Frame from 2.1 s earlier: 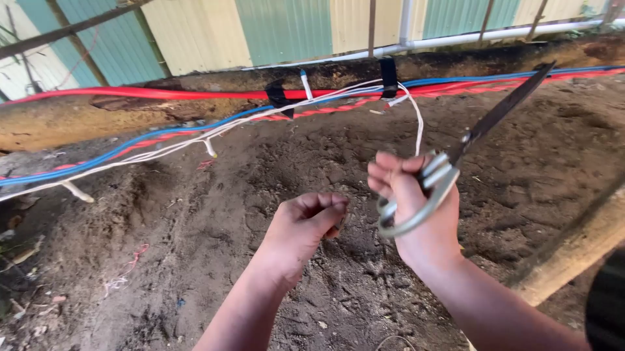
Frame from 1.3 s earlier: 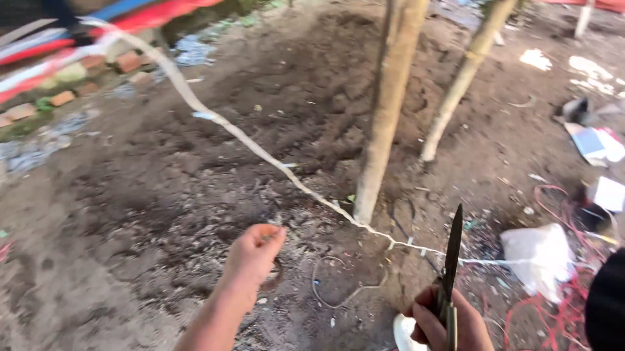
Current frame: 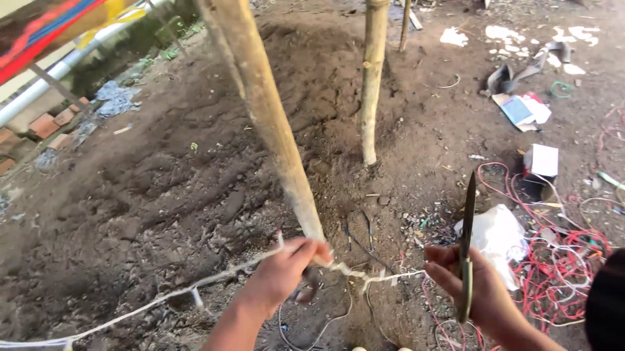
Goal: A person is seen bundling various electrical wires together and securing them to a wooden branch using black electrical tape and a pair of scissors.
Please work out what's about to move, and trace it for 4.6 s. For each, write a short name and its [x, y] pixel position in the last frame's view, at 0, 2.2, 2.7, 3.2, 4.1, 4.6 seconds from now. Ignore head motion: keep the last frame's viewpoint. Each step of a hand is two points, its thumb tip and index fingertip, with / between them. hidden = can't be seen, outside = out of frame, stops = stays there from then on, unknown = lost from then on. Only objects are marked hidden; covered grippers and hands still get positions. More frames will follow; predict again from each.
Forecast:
large metal scissors: [466, 255] hidden hidden outside outside hidden
white string of fairy lights: [332, 265] hidden outside outside outside outside

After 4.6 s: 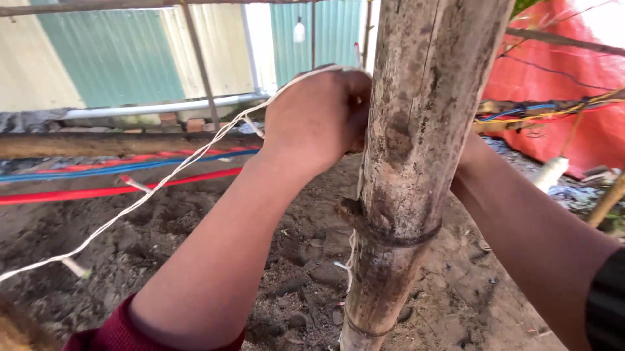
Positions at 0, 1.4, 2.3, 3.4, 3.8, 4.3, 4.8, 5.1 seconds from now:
white string of fairy lights: [244, 115] outside outside outside outside outside outside outside
left hand: [350, 112]/[355, 124] outside outside/[612, 139] [547, 62]/[526, 60] [454, 56]/[440, 70] unknown
right hand: [395, 91]/[401, 92] outside outside outside outside outside outside outside

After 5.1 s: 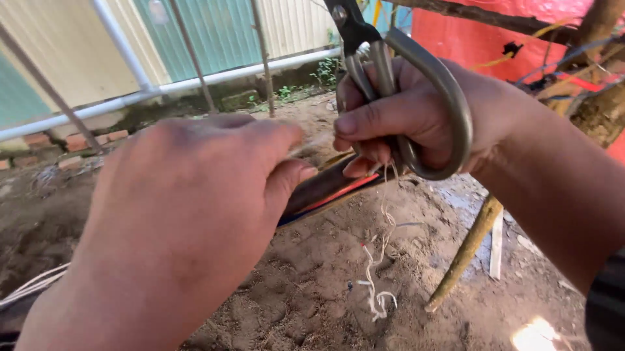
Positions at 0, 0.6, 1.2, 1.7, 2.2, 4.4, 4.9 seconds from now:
large metal scissors: [371, 63] [502, 74] [614, 51] [599, 52] outside hidden outside
white string of fairy lights: [314, 143] [415, 141] [473, 131] [443, 167] [584, 96] outside [566, 61]
left hand: [300, 171]/[293, 138] [289, 111]/[283, 113] [306, 150]/[296, 145] [476, 129]/[464, 128] [589, 107]/[597, 112] [552, 37]/[543, 41] [499, 81]/[482, 86]
right hand: [338, 131]/[351, 129] [519, 139]/[486, 134] [608, 116]/[602, 101] [558, 104]/[575, 99] [582, 87]/[594, 85] unknown

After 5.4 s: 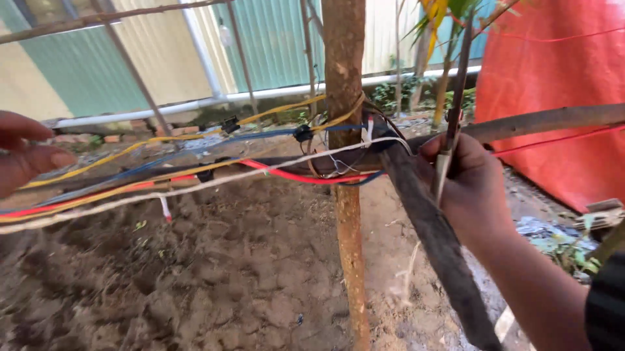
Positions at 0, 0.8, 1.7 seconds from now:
large metal scissors: [449, 141] [430, 171] [432, 173]
white string of fairy lights: [269, 170] [292, 162] [341, 148]
left hand: [70, 164]/[53, 144] [365, 214]/[366, 201] [344, 146]/[347, 143]
right hand: [414, 163]/[427, 157] [387, 191]/[395, 183] [403, 200]/[404, 198]

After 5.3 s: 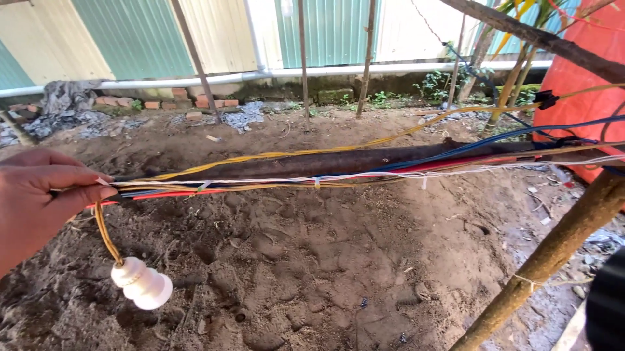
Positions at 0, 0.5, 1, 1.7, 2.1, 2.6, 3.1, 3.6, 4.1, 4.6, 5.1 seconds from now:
large metal scissors: hidden hidden hidden [103, 168] [109, 167] [103, 163] [83, 145] [38, 163] [74, 152] [114, 144] [84, 147]
white string of fairy lights: [317, 179] [325, 183] [296, 182] [100, 193] [88, 200] outside outside outside outside outside outside
roll of black electrical tape: hidden hidden hidden hidden hidden [55, 220] [78, 191] [51, 207] [74, 193] [109, 190] [85, 194]
left hand: [104, 189]/[103, 181] [113, 189]/[111, 181] [112, 186]/[110, 179] [93, 197]/[92, 186] [68, 206]/[59, 183] [30, 164]/[31, 174] [49, 142]/[63, 148] [42, 150]/[53, 156] outside/[45, 157] outside [20, 177]/[26, 196]

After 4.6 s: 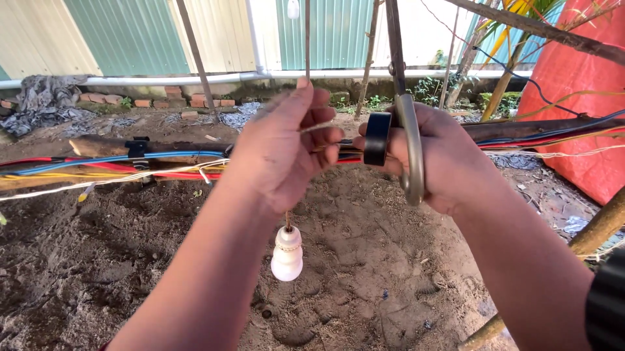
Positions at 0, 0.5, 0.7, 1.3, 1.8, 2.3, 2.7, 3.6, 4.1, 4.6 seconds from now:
large metal scissors: [402, 96] [405, 94] [444, 86] [383, 109] [386, 109] [420, 101] [384, 120] [398, 113] [393, 120] [389, 120]
white string of fairy lights: [317, 127] [231, 160] [231, 161] [220, 166] [222, 165] [218, 163] stops
roll of black electrical tape: [377, 138] [380, 137] [417, 106] [354, 128] [340, 128] [336, 126] [337, 121] [337, 146] [335, 147] [327, 146]
left hand: [307, 84]/[325, 100] [333, 121]/[333, 138] [336, 128]/[333, 144] [356, 160]/[352, 147] [333, 125]/[317, 154] [332, 119]/[323, 148] [334, 130]/[333, 143] [337, 147]/[330, 149] [336, 153]/[328, 148] [335, 160]/[326, 154]
right hand: [381, 146]/[375, 127] [368, 125]/[373, 122] [389, 105]/[396, 116] [351, 136]/[358, 158] [354, 137]/[352, 154] [372, 123]/[377, 132] [343, 143]/[345, 140] [359, 136]/[351, 137] [360, 143]/[353, 137] [355, 146]/[348, 139]

